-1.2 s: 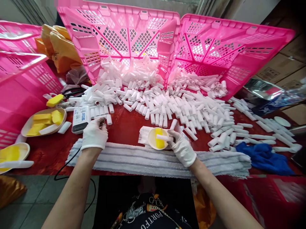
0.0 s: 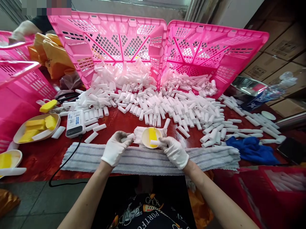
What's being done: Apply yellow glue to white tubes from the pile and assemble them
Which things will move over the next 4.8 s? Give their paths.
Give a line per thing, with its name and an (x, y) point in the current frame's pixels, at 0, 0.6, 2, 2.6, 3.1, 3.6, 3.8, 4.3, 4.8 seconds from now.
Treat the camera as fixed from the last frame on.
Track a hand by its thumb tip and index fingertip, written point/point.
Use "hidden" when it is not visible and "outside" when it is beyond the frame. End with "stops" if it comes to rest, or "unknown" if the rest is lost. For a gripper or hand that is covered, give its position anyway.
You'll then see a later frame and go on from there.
white plastic tube: (157, 143) (165, 135) (168, 159) (179, 168) hidden hidden hidden hidden hidden
white plastic tube cap: (129, 137) (130, 138) (161, 159) (172, 168) hidden hidden hidden hidden hidden
white plastic tube: (183, 132) (183, 132) (183, 132) (183, 132) (183, 132) (185, 130) (164, 135) (157, 135) (155, 142)
white plastic tube cap: (91, 137) (91, 137) (91, 137) (91, 137) (95, 135) (125, 134) (139, 134) stops
left hand: (133, 139)/(126, 136) (134, 139)/(130, 135) (159, 148)/(159, 160) (171, 157)/(173, 166) (101, 135)/(92, 133) (127, 130)/(123, 127) (138, 130)/(137, 127) (142, 131)/(141, 129) (142, 133)/(140, 129)
right hand: (159, 143)/(158, 140) (168, 137)/(165, 132) (175, 151)/(172, 158) (189, 156)/(183, 162) unknown

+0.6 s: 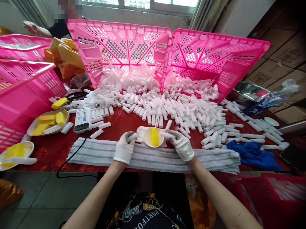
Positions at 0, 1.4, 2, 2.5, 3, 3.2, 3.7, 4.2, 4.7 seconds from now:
white plastic tube: (166, 135) (168, 157) (179, 166) hidden hidden hidden hidden hidden hidden
white plastic tube cap: (132, 137) (162, 157) (172, 165) hidden hidden hidden hidden hidden hidden
white plastic tube: (185, 133) (185, 133) (185, 133) (185, 133) (186, 131) (166, 135) (159, 135) (157, 142) (157, 145)
white plastic tube cap: (97, 134) (97, 134) (97, 134) (100, 132) (129, 132) (141, 133) stops
left hand: (136, 137)/(133, 133) (160, 146)/(160, 157) (171, 155)/(173, 164) (105, 133)/(97, 130) (131, 129)/(127, 126) (141, 129)/(139, 126) (144, 130)/(143, 128) stops
right hand: (169, 137)/(166, 132) (176, 149)/(173, 156) (188, 154)/(183, 161) unknown

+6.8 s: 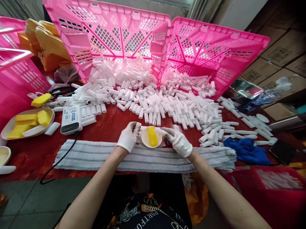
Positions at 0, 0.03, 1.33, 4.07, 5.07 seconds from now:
white plastic tube: (161, 132) (159, 131) (156, 143) hidden hidden
white plastic tube: hidden hidden hidden (182, 125) (157, 140)
left hand: (141, 126)/(139, 125) (141, 126)/(139, 125) (143, 132)/(142, 128) (141, 126)/(140, 124) (143, 130)/(142, 127)
right hand: (165, 133)/(161, 128) (163, 133)/(161, 129) (158, 145)/(158, 143) (177, 125)/(176, 119) (160, 142)/(159, 138)

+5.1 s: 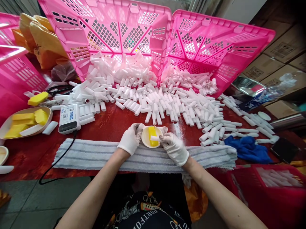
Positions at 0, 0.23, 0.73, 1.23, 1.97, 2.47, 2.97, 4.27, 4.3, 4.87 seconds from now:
white plastic tube: (157, 139) (157, 139) (156, 141) (165, 141) (177, 162) hidden hidden hidden hidden hidden
white plastic tube cap: (140, 129) (140, 129) (140, 129) (146, 138) (170, 163) hidden hidden hidden hidden hidden
white plastic tube cap: hidden hidden hidden hidden hidden hidden (120, 116) (123, 121) (123, 121) (135, 133)
left hand: (143, 129)/(141, 125) (143, 128)/(141, 125) (143, 130)/(141, 125) (150, 141)/(149, 135) (166, 148)/(167, 155) (142, 106)/(137, 98) (140, 127)/(138, 125) (127, 122)/(125, 118) (127, 122)/(125, 118) (140, 132)/(138, 127)
right hand: (160, 141)/(159, 137) (160, 140)/(159, 137) (159, 143)/(158, 138) (173, 139)/(170, 137) (185, 152)/(183, 161) unknown

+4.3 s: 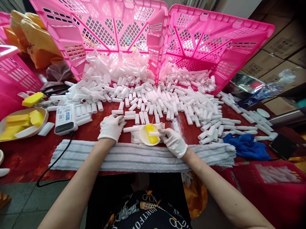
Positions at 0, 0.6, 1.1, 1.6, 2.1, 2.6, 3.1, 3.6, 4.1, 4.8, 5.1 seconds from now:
white plastic tube: (156, 134) (155, 139) (155, 139) (162, 143) (175, 168) hidden hidden hidden hidden hidden hidden
white plastic tube cap: (120, 120) (133, 132) (130, 133) (145, 146) (168, 168) hidden hidden hidden hidden hidden hidden
white plastic tube: hidden hidden hidden hidden hidden hidden (149, 132) (158, 133) (158, 135) (158, 139) (157, 141)
white plastic tube cap: hidden hidden hidden hidden hidden hidden (130, 121) (141, 125) (138, 130) (137, 132) (137, 139)
left hand: (125, 122)/(123, 118) (138, 132)/(136, 127) (136, 133)/(132, 130) (150, 147)/(148, 138) (169, 155)/(170, 164) (126, 118)/(126, 113) (133, 123)/(133, 117) (144, 125)/(143, 121) (139, 133)/(138, 126) (139, 135)/(140, 128) (145, 140)/(140, 134)
right hand: (160, 135)/(159, 132) (158, 138)/(159, 142) (158, 141)/(158, 137) (169, 140)/(166, 138) (180, 157)/(178, 165) unknown

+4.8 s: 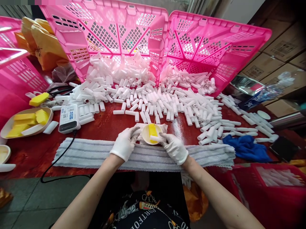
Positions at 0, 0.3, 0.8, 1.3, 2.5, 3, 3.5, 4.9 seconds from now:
white plastic tube: (157, 139) (157, 141) (161, 134) (165, 144) (208, 179) hidden hidden hidden
white plastic tube cap: (137, 132) (136, 138) (137, 137) (154, 147) (199, 181) hidden hidden hidden
white plastic tube: hidden hidden hidden hidden hidden hidden (160, 129) (158, 138)
white plastic tube cap: hidden hidden hidden hidden hidden (138, 118) (137, 127) (139, 128)
left hand: (139, 134)/(139, 128) (144, 139)/(140, 134) (142, 140)/(142, 134) (156, 148)/(155, 147) (138, 126)/(142, 120) (137, 119)/(139, 118) (141, 127)/(136, 124) (142, 129)/(140, 125)
right hand: (159, 140)/(158, 135) (160, 142)/(161, 141) (165, 126)/(168, 134) (168, 134)/(169, 141) (201, 161)/(207, 171) unknown

